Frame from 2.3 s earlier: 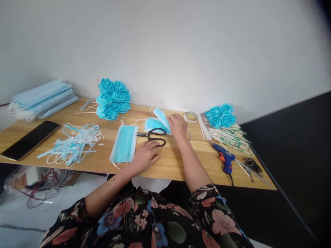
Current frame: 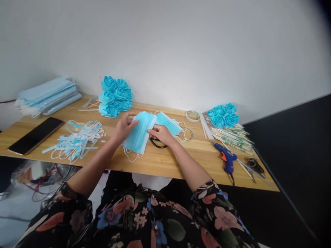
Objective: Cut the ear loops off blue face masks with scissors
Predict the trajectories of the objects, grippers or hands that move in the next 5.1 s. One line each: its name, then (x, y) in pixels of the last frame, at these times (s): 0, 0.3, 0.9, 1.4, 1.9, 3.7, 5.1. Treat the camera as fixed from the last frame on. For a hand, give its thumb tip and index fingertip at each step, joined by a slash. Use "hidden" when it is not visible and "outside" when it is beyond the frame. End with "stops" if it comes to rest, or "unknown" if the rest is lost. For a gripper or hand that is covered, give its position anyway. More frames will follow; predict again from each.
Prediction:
blue face mask: (141, 132) (143, 131) (157, 125) (153, 124) (137, 113) (141, 122) (140, 122)
blue face mask: (131, 138) (133, 135) (127, 131) stops
black-handled scissors: (156, 141) (156, 141) (156, 141) (156, 141) (155, 135) (160, 121) (161, 122)
left hand: (137, 121)/(135, 117) (136, 122)/(135, 116) (140, 115)/(139, 109) (158, 124)/(158, 122) (140, 111)/(139, 113) (146, 123)/(144, 121) (146, 123)/(144, 122)
right hand: (146, 131)/(150, 135) (147, 130)/(155, 133) (162, 118)/(161, 126) (157, 120)/(159, 127) (156, 135)/(156, 133) (163, 126)/(155, 122) (161, 127)/(154, 122)

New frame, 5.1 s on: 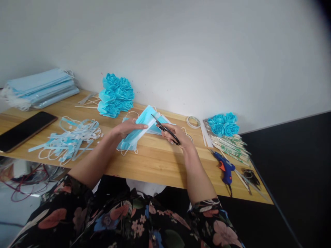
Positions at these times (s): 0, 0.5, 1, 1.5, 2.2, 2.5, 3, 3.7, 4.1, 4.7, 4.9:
blue face mask: (142, 125) (133, 116) (148, 126) (148, 132) (152, 137) (152, 135) (153, 140) (155, 143) (154, 140) stops
black-handled scissors: (164, 128) (158, 134) (160, 146) stops
left hand: (148, 126)/(145, 125) (140, 112)/(136, 113) (155, 126)/(152, 125) (150, 119)/(145, 121) (154, 126)/(151, 127) (143, 112)/(139, 108) (151, 122)/(150, 122) (153, 126)/(149, 129) (150, 120)/(147, 123) (145, 116)/(140, 121) (145, 117)/(141, 123)
right hand: (163, 132)/(155, 126) (157, 140)/(154, 129) (155, 128)/(158, 135) (150, 132)/(158, 138) (152, 130)/(153, 134) (152, 130)/(155, 135) (152, 130)/(153, 135) (152, 131)/(153, 136) (152, 130)/(154, 135) (155, 129)/(157, 134) (155, 128)/(156, 133)

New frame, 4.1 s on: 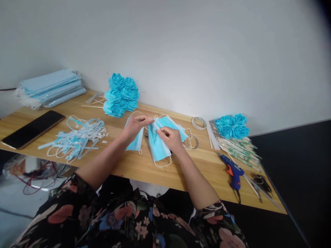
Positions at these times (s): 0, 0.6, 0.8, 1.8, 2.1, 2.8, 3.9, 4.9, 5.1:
blue face mask: (159, 141) (160, 139) (160, 139) (157, 136) (156, 135) (160, 133) (174, 128) stops
blue face mask: (134, 137) (134, 137) (134, 137) (134, 137) (134, 137) (134, 137) (134, 137) (150, 123) (158, 126)
thin white nose wire strip: hidden (148, 117) (147, 117) (129, 100) (85, 87) hidden hidden hidden hidden
left hand: (155, 121)/(152, 124) (150, 117)/(145, 122) (150, 117)/(146, 123) (125, 95)/(121, 100) (84, 88)/(85, 87) (92, 96)/(91, 94) (141, 126)/(141, 118) (145, 135)/(143, 136) (152, 122)/(150, 117)
right hand: (157, 131)/(159, 136) (160, 129)/(161, 135) (160, 129)/(161, 134) (159, 129)/(160, 133) (159, 130)/(158, 131) (164, 127)/(161, 129) (184, 120)/(184, 115) (150, 134)/(145, 127) (158, 125)/(155, 127)

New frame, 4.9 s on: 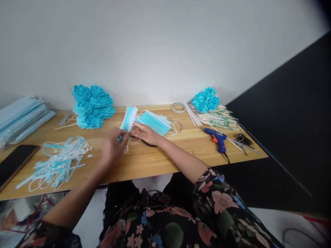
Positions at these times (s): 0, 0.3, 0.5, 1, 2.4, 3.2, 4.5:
blue face mask: (128, 122) (136, 122) (134, 124) (129, 124) (116, 119) hidden (128, 126)
black-handled scissors: (148, 141) (148, 141) (148, 141) (148, 141) (148, 141) (148, 127) (144, 121)
left hand: (127, 134)/(126, 137) (130, 120)/(127, 117) (135, 122)/(137, 122) (129, 120)/(129, 121) (118, 115)/(118, 114) unknown
right hand: (130, 132)/(124, 127) (136, 121)/(136, 124) (135, 123)/(139, 127) (131, 128)/(140, 133) (162, 126)/(158, 126) (149, 133)/(150, 122) (138, 121)/(139, 111)

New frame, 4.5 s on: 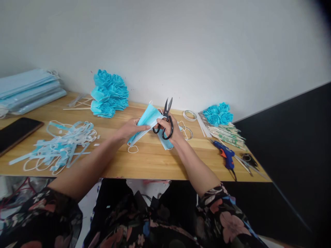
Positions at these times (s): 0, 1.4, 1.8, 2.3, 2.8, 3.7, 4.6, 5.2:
blue face mask: (145, 123) (140, 117) (140, 117) (139, 117) (140, 117) (138, 120) (142, 127) (147, 133)
black-handled scissors: (165, 121) (162, 125) (161, 125) (160, 125) (161, 125) (154, 143) (154, 143) hidden
left hand: (152, 128)/(150, 126) (147, 121)/(142, 122) (147, 122)/(141, 122) (146, 121)/(139, 122) (146, 122)/(137, 125) (146, 117)/(145, 116) (146, 116)/(142, 117) (148, 120)/(144, 120)
right hand: (157, 119)/(157, 109) (153, 125)/(150, 122) (153, 126)/(149, 124) (152, 126)/(149, 123) (152, 127)/(149, 123) (152, 126)/(149, 124) (148, 129)/(156, 135) (149, 127)/(151, 132)

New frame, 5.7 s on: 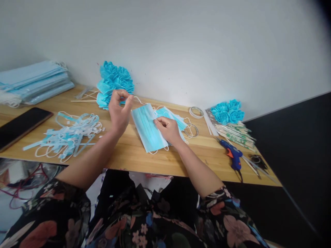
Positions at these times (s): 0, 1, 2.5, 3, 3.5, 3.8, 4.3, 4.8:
blue face mask: (149, 128) (151, 134) (148, 135) (148, 137) (148, 136) (148, 133) (149, 123) (129, 131)
thin white nose wire strip: hidden (151, 115) (73, 80) hidden hidden hidden hidden hidden
left hand: (135, 97)/(130, 99) (152, 114)/(148, 118) (71, 70)/(71, 68) (83, 88)/(85, 90) (84, 85)/(86, 86) (77, 80)/(78, 82) (136, 128)/(136, 114) (129, 119)/(126, 117)
right hand: (155, 122)/(156, 126) (153, 123)/(154, 128) (151, 126)/(152, 131) (150, 127)/(151, 132) (151, 126)/(152, 132) (153, 124)/(151, 129) (159, 115)/(157, 121) (188, 122)/(184, 122)

